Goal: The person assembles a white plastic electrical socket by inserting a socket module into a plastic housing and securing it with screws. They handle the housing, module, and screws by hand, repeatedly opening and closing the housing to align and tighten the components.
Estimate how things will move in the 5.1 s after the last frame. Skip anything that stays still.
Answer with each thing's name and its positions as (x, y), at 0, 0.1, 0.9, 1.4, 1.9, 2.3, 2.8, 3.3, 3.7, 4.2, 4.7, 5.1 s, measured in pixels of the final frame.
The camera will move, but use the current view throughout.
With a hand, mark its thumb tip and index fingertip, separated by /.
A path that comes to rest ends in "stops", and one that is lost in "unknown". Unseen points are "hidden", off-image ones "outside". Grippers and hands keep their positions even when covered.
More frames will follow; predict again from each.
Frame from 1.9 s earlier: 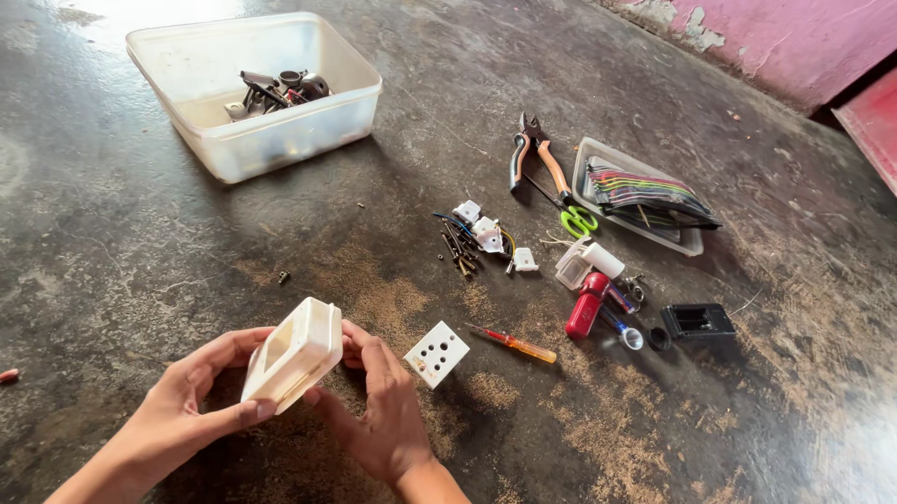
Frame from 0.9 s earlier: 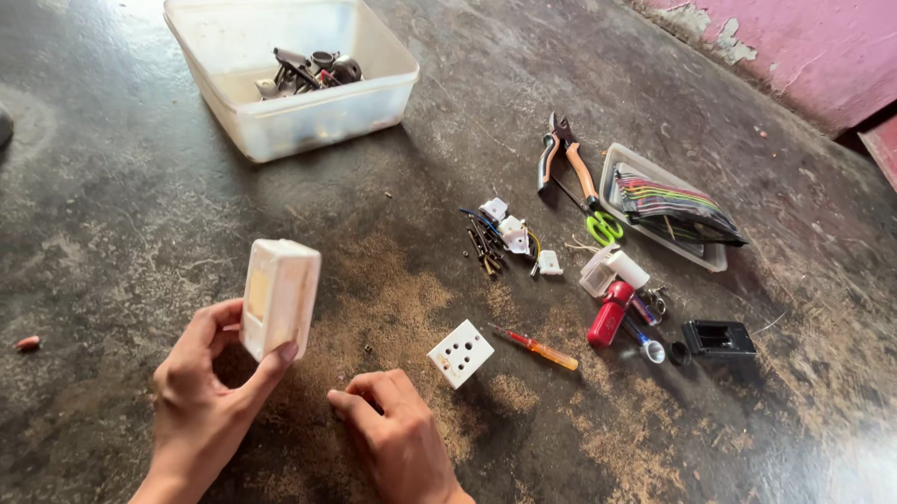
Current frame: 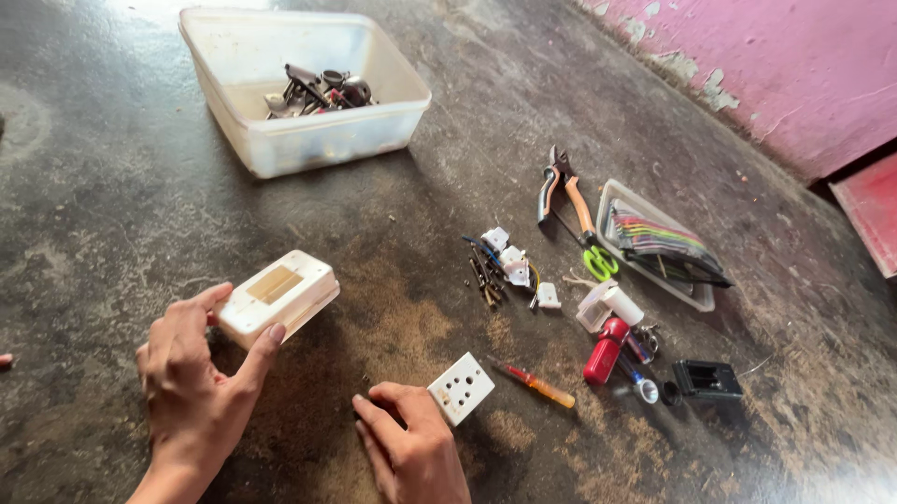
white hinged plastic housing: (278, 298) (278, 299) (276, 306) (276, 327) (433, 431) (437, 441) (412, 461) outside (402, 461) (380, 467) (398, 454) (400, 464)
white five-hole socket module: (460, 388) (460, 388) (460, 388) (466, 402) (621, 448) (616, 499) (610, 481) outside outside outside outside outside
small metal screw: hidden hidden (359, 335) (354, 353) stops
left hand: (276, 333)/(224, 296) (276, 330)/(223, 295) (265, 330)/(221, 290) (259, 346)/(224, 298) (409, 456)/(412, 374) (411, 477)/(422, 381) (355, 466)/(399, 439) (377, 452)/(385, 423) (382, 428)/(409, 397) (356, 437)/(375, 382) (333, 439)/(374, 374) (382, 406)/(365, 434)
right hand: (364, 425)/(361, 400) (360, 421)/(359, 398) (362, 333)/(361, 325) (418, 400)/(440, 346) (589, 411)/(571, 396) (530, 476)/(527, 419) (614, 449)/(547, 405) outside/(426, 495) (404, 485)/(421, 432) (440, 464)/(415, 475) (458, 448)/(440, 467) (508, 448)/(489, 449)

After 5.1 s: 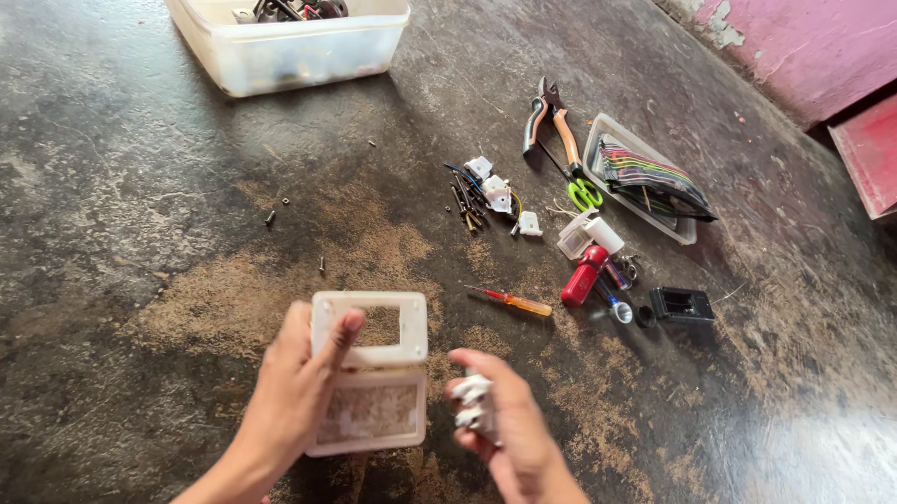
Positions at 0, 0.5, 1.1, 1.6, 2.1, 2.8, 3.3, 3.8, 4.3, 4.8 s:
white hinged plastic housing: (369, 370) (387, 389) (380, 401) (379, 401) (377, 398) (391, 392) (371, 345) (382, 338) (389, 364) (369, 364)
white five-hole socket module: (476, 406) (453, 366) (411, 361) (406, 359) (398, 357) (407, 350) (372, 310) (345, 352) (378, 360) (368, 324)
left hand: (349, 314)/(335, 343) (401, 403)/(365, 295) (377, 394)/(374, 307) (375, 392)/(373, 309) (377, 391)/(369, 310) (381, 385)/(365, 312) (331, 327)/(334, 338) (364, 402)/(342, 322) (360, 403)/(354, 321) (340, 370)/(330, 300)
right hand: (475, 356)/(458, 361) (428, 390)/(435, 315) (398, 399)/(400, 333) (390, 391)/(416, 312) (380, 392)/(378, 305) (463, 313)/(481, 262) (380, 386)/(429, 290) (409, 332)/(409, 305) (424, 347)/(408, 319) (438, 375)/(421, 395)

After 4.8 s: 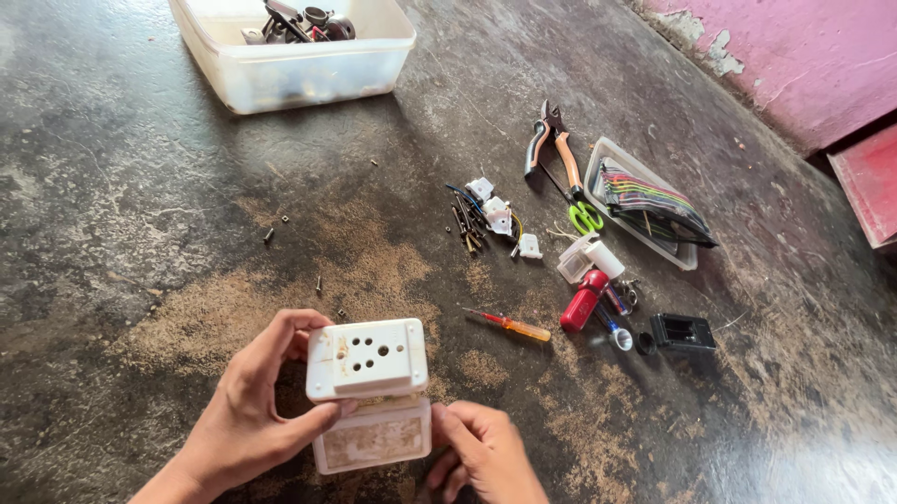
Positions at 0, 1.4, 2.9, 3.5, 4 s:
white hinged plastic housing: (369, 396) (370, 436) stops
white five-hole socket module: (370, 356) (372, 398) stops
left hand: (340, 403)/(332, 330) (299, 329)/(302, 305) (340, 361)/(346, 349) (345, 399)/(351, 378) (346, 403)/(350, 387)
right hand: (439, 409)/(421, 429) (344, 313)/(358, 321) (368, 301)/(374, 308) stops

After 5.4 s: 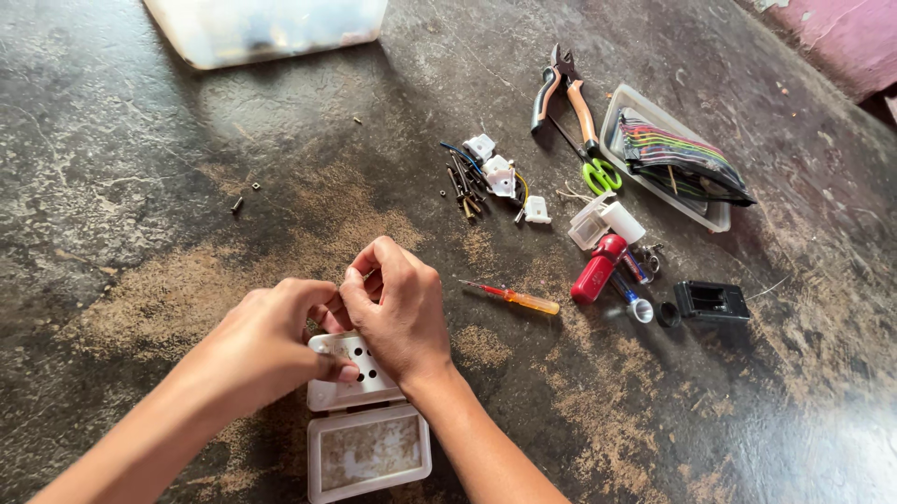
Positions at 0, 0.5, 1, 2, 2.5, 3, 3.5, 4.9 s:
white hinged plastic housing: (364, 410) (375, 397) (358, 416) (376, 414) (375, 364) (341, 307) (350, 304) (365, 304)
white five-hole socket module: (363, 367) (383, 351) (365, 368) (387, 366) (397, 340) (398, 339) (374, 361) (367, 366)
left hand: (361, 379)/(339, 332) (353, 367)/(363, 325) (341, 398)/(289, 362) (362, 373)/(339, 366) (346, 345)/(348, 300) (342, 384)/(328, 277) (343, 405)/(394, 372) (360, 391)/(343, 306)
right hand: (350, 269)/(362, 272) (440, 275)/(439, 279) (436, 326)/(442, 320) (451, 317)/(457, 311) (490, 279)/(495, 270) (490, 284)/(495, 276) (480, 324)/(481, 319) (361, 364)/(353, 344)

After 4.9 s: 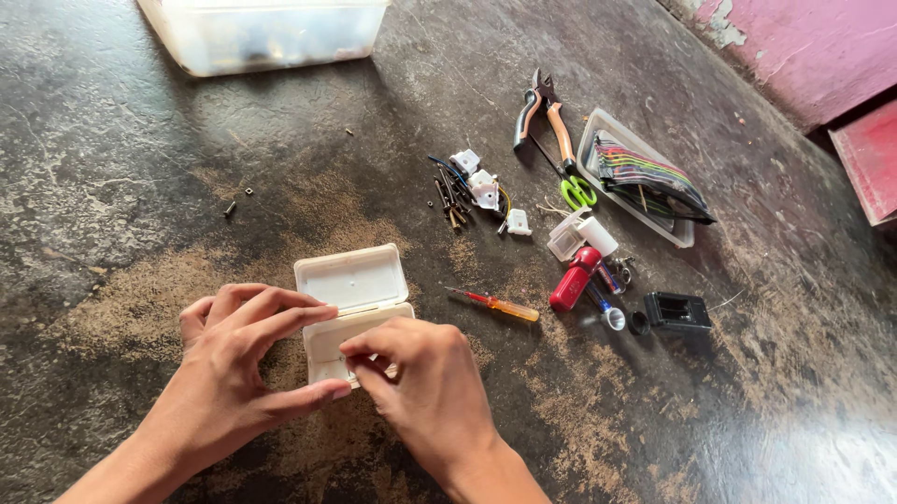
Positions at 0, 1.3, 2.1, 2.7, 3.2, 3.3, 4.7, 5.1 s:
white hinged plastic housing: (355, 309) (345, 299) (339, 288) (341, 284) (340, 277) (342, 278) stops
left hand: (350, 394)/(333, 311) (336, 403)/(327, 308) (338, 397)/(327, 305) (340, 396)/(323, 307) (337, 399)/(320, 312) (335, 400)/(319, 309) (336, 389)/(324, 299) (334, 388)/(323, 292)
right hand: (352, 367)/(345, 348) (344, 358)/(344, 343) (346, 360)/(349, 343) (347, 354)/(345, 339) (336, 339)/(340, 332) (339, 337)/(341, 333) (344, 353)/(347, 331) (341, 360)/(353, 351)

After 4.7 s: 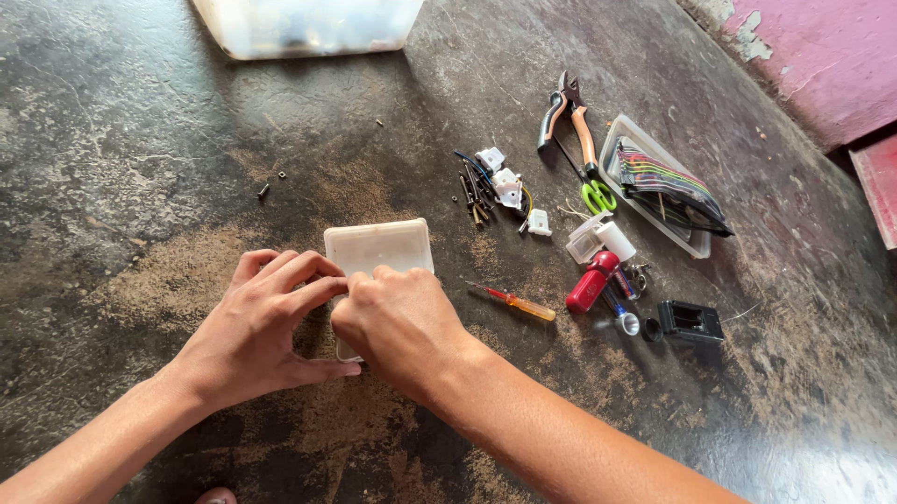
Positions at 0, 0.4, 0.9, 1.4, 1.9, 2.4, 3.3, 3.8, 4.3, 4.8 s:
white hinged plastic housing: (378, 267) (375, 266) (376, 264) (372, 261) (371, 262) (372, 263) (369, 246) stops
left hand: (358, 376)/(351, 287) (355, 375)/(350, 280) (355, 376)/(351, 281) (354, 374)/(351, 277) (354, 373)/(351, 278) (354, 370)/(350, 273) (352, 347)/(334, 223) (352, 349)/(330, 223) stops
right hand: (366, 342)/(371, 320) (363, 348)/(375, 341) (366, 347)/(379, 323) (362, 325)/(374, 309) (365, 325)/(370, 310) (361, 322)/(372, 312) (360, 314)/(366, 308) stops

